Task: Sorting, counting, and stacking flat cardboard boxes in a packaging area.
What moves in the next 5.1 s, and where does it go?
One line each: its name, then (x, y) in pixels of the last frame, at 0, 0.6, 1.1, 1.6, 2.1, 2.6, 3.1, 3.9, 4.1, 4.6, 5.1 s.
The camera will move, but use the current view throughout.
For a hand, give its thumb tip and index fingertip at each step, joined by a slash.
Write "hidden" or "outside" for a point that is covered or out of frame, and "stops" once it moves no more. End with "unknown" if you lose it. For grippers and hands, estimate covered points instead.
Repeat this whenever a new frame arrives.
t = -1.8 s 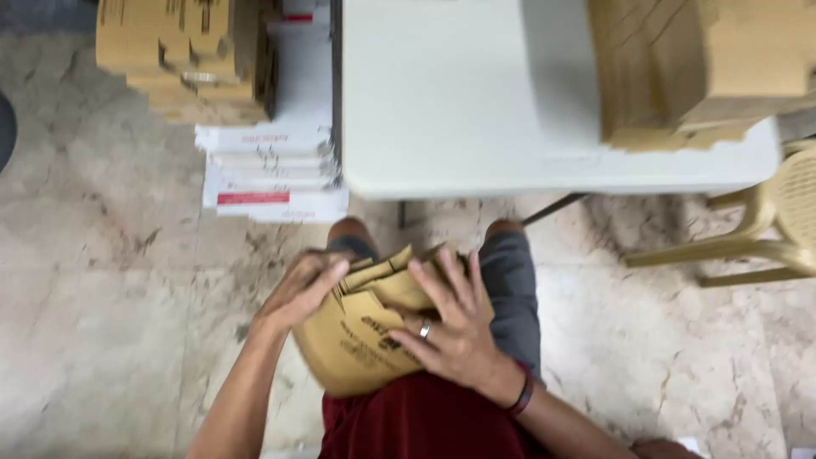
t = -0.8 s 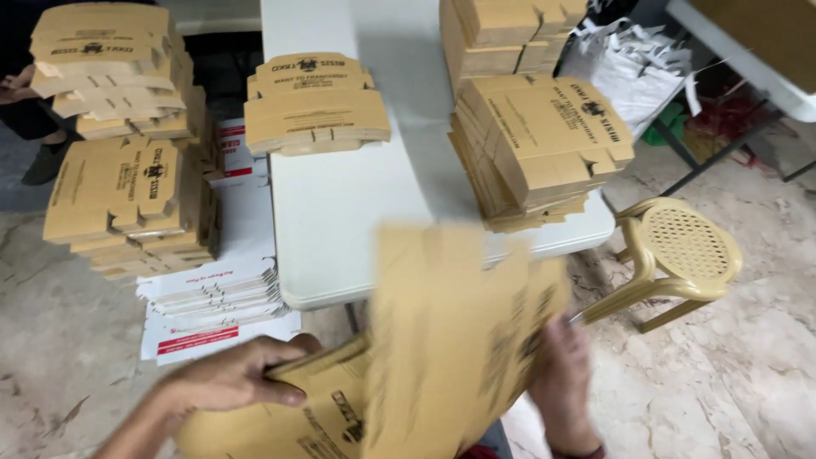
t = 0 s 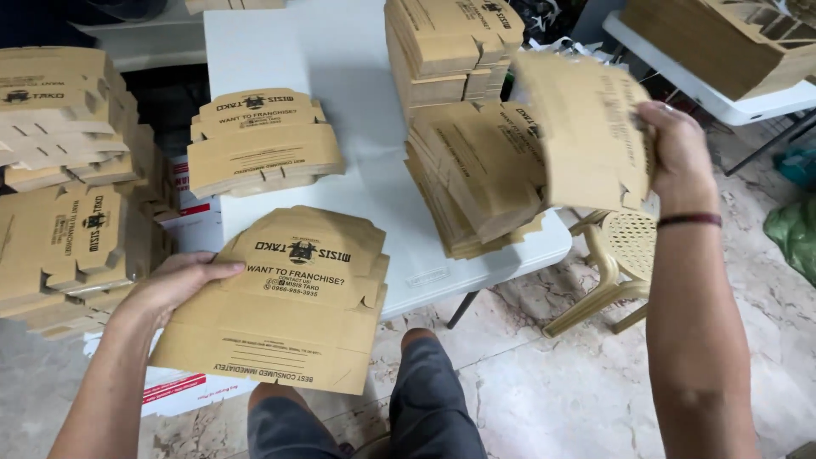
bundle of flat brown cardboard boxes: (283, 301) (302, 280) (302, 280) (302, 280) (302, 280) (302, 280) (302, 280) (289, 291) (278, 299) (268, 343) (268, 343)
bundle of flat brown cardboard boxes: (584, 131) (491, 158) (488, 153) (489, 154) (489, 154) (491, 154) (501, 124) (427, 218) (418, 211) (291, 230) (294, 227)
left hand: (245, 267)/(243, 268) (274, 236)/(232, 203) (503, 224)/(447, 160) (484, 223)/(446, 176) (499, 224)/(460, 194) (497, 226)/(450, 174) (502, 220)/(442, 165) (287, 370)/(331, 332) (306, 401)/(330, 316) (250, 256)/(176, 185) (256, 281)/(233, 249)
right hand: (637, 111)/(638, 108) (533, 102)/(557, 127) (510, 128)/(557, 124) (513, 135)/(551, 117) (513, 131)/(553, 114) (516, 130)/(557, 115) (538, 80)/(578, 68) (408, 183)/(428, 158) (403, 183)/(420, 148) (290, 217)/(287, 175) (356, 234)/(360, 146)

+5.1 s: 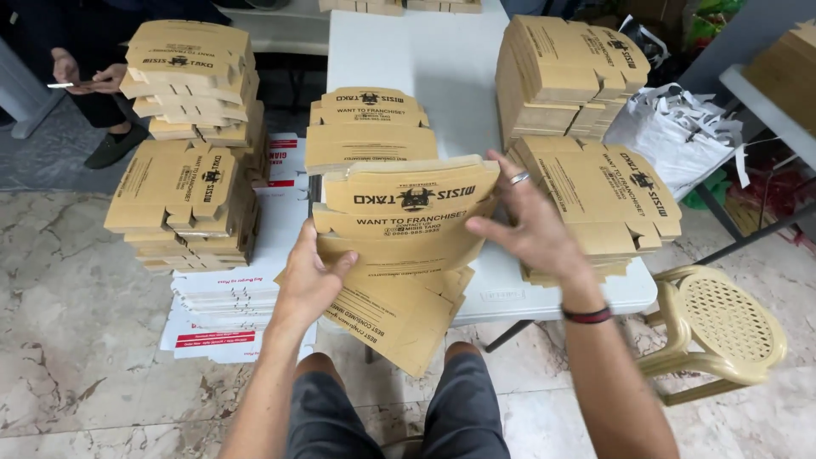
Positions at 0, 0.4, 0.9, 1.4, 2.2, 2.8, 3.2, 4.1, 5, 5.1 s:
bundle of flat brown cardboard boxes: (403, 217) (399, 218) (392, 259) (478, 396) outside outside outside outside stops
left hand: (355, 258)/(339, 225) (349, 262)/(338, 233) (282, 303)/(183, 214) (434, 417)/(409, 403) outside/(306, 405) (325, 357)/(324, 395) (331, 367)/(310, 407) (291, 381)/(272, 419) (264, 403)/(263, 450) (262, 404)/(262, 449)
right hand: (464, 235)/(484, 153) (395, 218)/(399, 86) (448, 285)/(537, 261) (494, 409)/(511, 445) (357, 429)/(391, 416) (327, 402)/(357, 401) (314, 408)/(341, 400) (319, 432)/(351, 402) outside outside

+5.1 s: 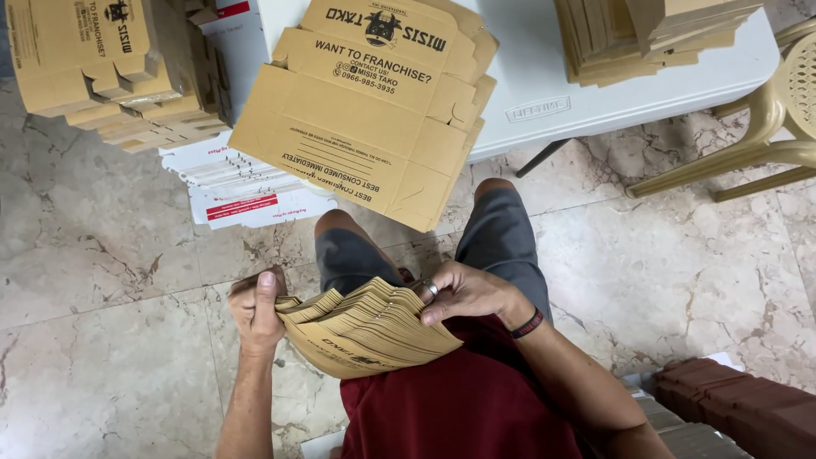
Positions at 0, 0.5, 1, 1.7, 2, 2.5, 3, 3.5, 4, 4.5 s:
right hand: (416, 328)/(405, 320) (411, 292)/(393, 285) (417, 331)/(403, 313) (398, 298)/(395, 300) (395, 289)/(389, 293) (384, 319)/(367, 300) (383, 306)/(366, 300) (383, 320)/(369, 304) (383, 301)/(358, 280) (388, 325)/(365, 296)

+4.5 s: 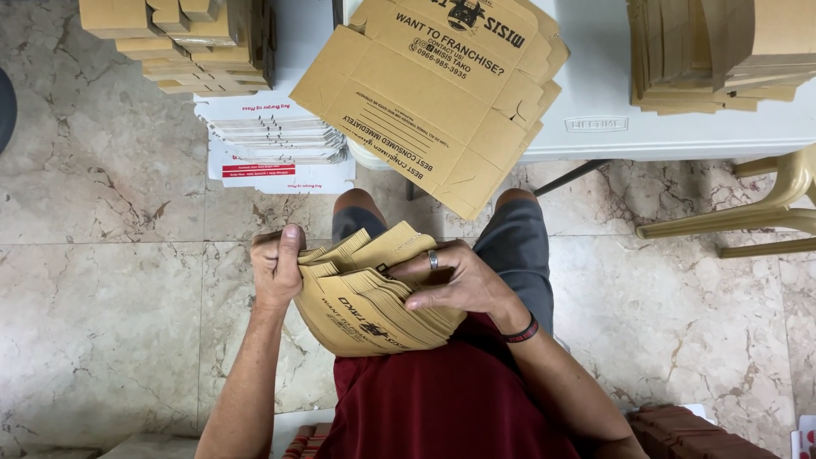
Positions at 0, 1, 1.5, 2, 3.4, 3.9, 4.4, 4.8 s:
bundle of flat brown cardboard boxes: (380, 298) (377, 298) (377, 295) (374, 297) (351, 310) (350, 405) outside outside
bundle of flat brown cardboard boxes: hidden hidden hidden hidden hidden (363, 295) (357, 303) (265, 268)
left hand: (291, 228)/(293, 273) (293, 227)/(295, 273) (295, 228)/(295, 274) (297, 227)/(295, 273) (340, 233)/(356, 232) (344, 263)/(349, 227) (303, 292)/(320, 276) (146, 271)/(172, 244)
right hand: (412, 305)/(396, 273) (401, 304)/(386, 275) (400, 298)/(386, 273) (397, 324)/(388, 267) (394, 323)/(425, 327) (414, 388)/(384, 375) outside outside

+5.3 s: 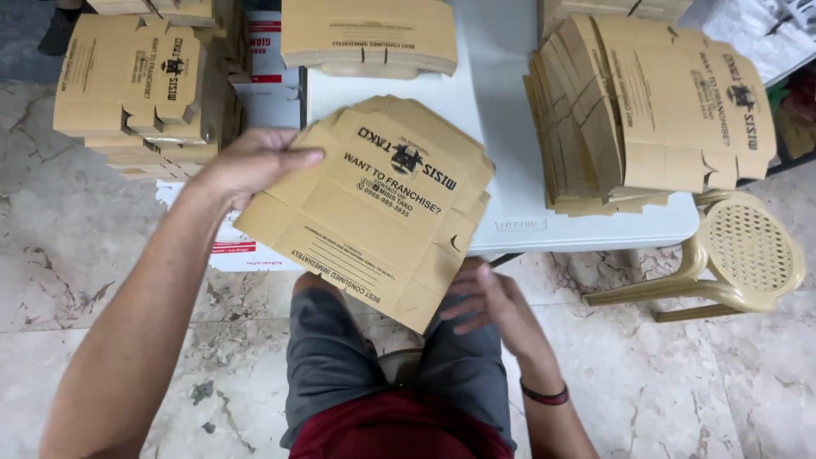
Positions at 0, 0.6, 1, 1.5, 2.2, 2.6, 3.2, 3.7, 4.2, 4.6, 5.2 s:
bundle of flat brown cardboard boxes: (376, 210) (383, 209) (360, 221) (336, 226) (322, 195) (380, 126) (390, 131) (393, 145) (392, 138) (394, 149) (396, 145)
left hand: (315, 150)/(317, 146) (345, 159)/(305, 144) (202, 223)/(268, 211) (309, 272)/(315, 259) (282, 237)/(289, 210) (349, 135)/(385, 55) (337, 139)/(383, 59) (302, 180)/(246, 52) (341, 191)/(251, 102) (337, 198)/(250, 114) (332, 198)/(243, 121)
right hand: (485, 263)/(451, 280) (454, 250)/(450, 247) (403, 282)/(401, 265) (460, 198)/(467, 180) (444, 186)/(468, 149) (441, 183)/(434, 198) (472, 145)/(482, 87) (483, 178)/(492, 133) (476, 162)/(493, 105) (513, 148)/(573, 43) (513, 157)/(525, 102)

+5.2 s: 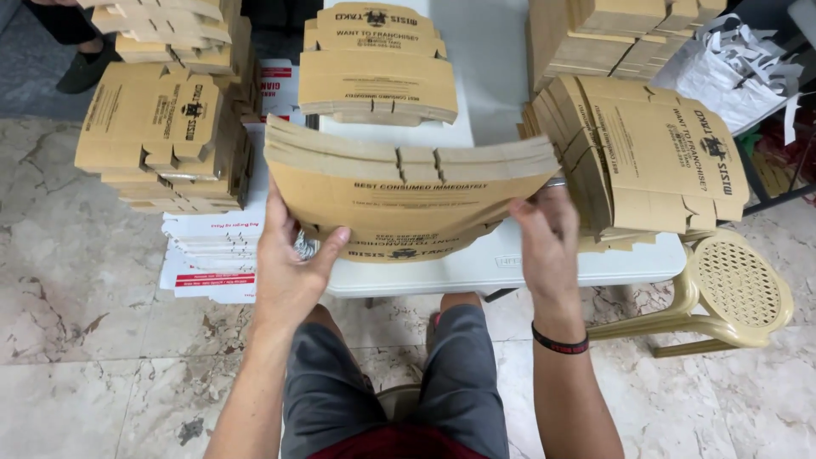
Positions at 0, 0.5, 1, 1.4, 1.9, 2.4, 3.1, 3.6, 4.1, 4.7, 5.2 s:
bundle of flat brown cardboard boxes: (660, 156) (660, 156) (660, 156) (660, 156) (660, 156) (660, 156) (660, 156) (650, 164) (655, 164) (646, 164) (656, 158)
bundle of flat brown cardboard boxes: (408, 191) (410, 201) (396, 42) (390, 24) (379, 49) (391, 52) (381, 50) stops
left hand: (347, 237)/(272, 168) (333, 233)/(281, 186) (330, 34)/(321, 23) (341, 4)/(330, 6) (332, 28)/(315, 47) outside/(369, 18) unknown
right hand: (513, 203)/(522, 156) (509, 207)/(516, 168) (485, 28)/(502, 47) (464, 9)/(464, 19) (454, 31)/(457, 62) (374, 122)/(390, 144) (382, 205)/(376, 189) (701, 130)/(730, 155) (693, 143)/(725, 142) (691, 139)/(718, 144) (692, 133)/(733, 141)

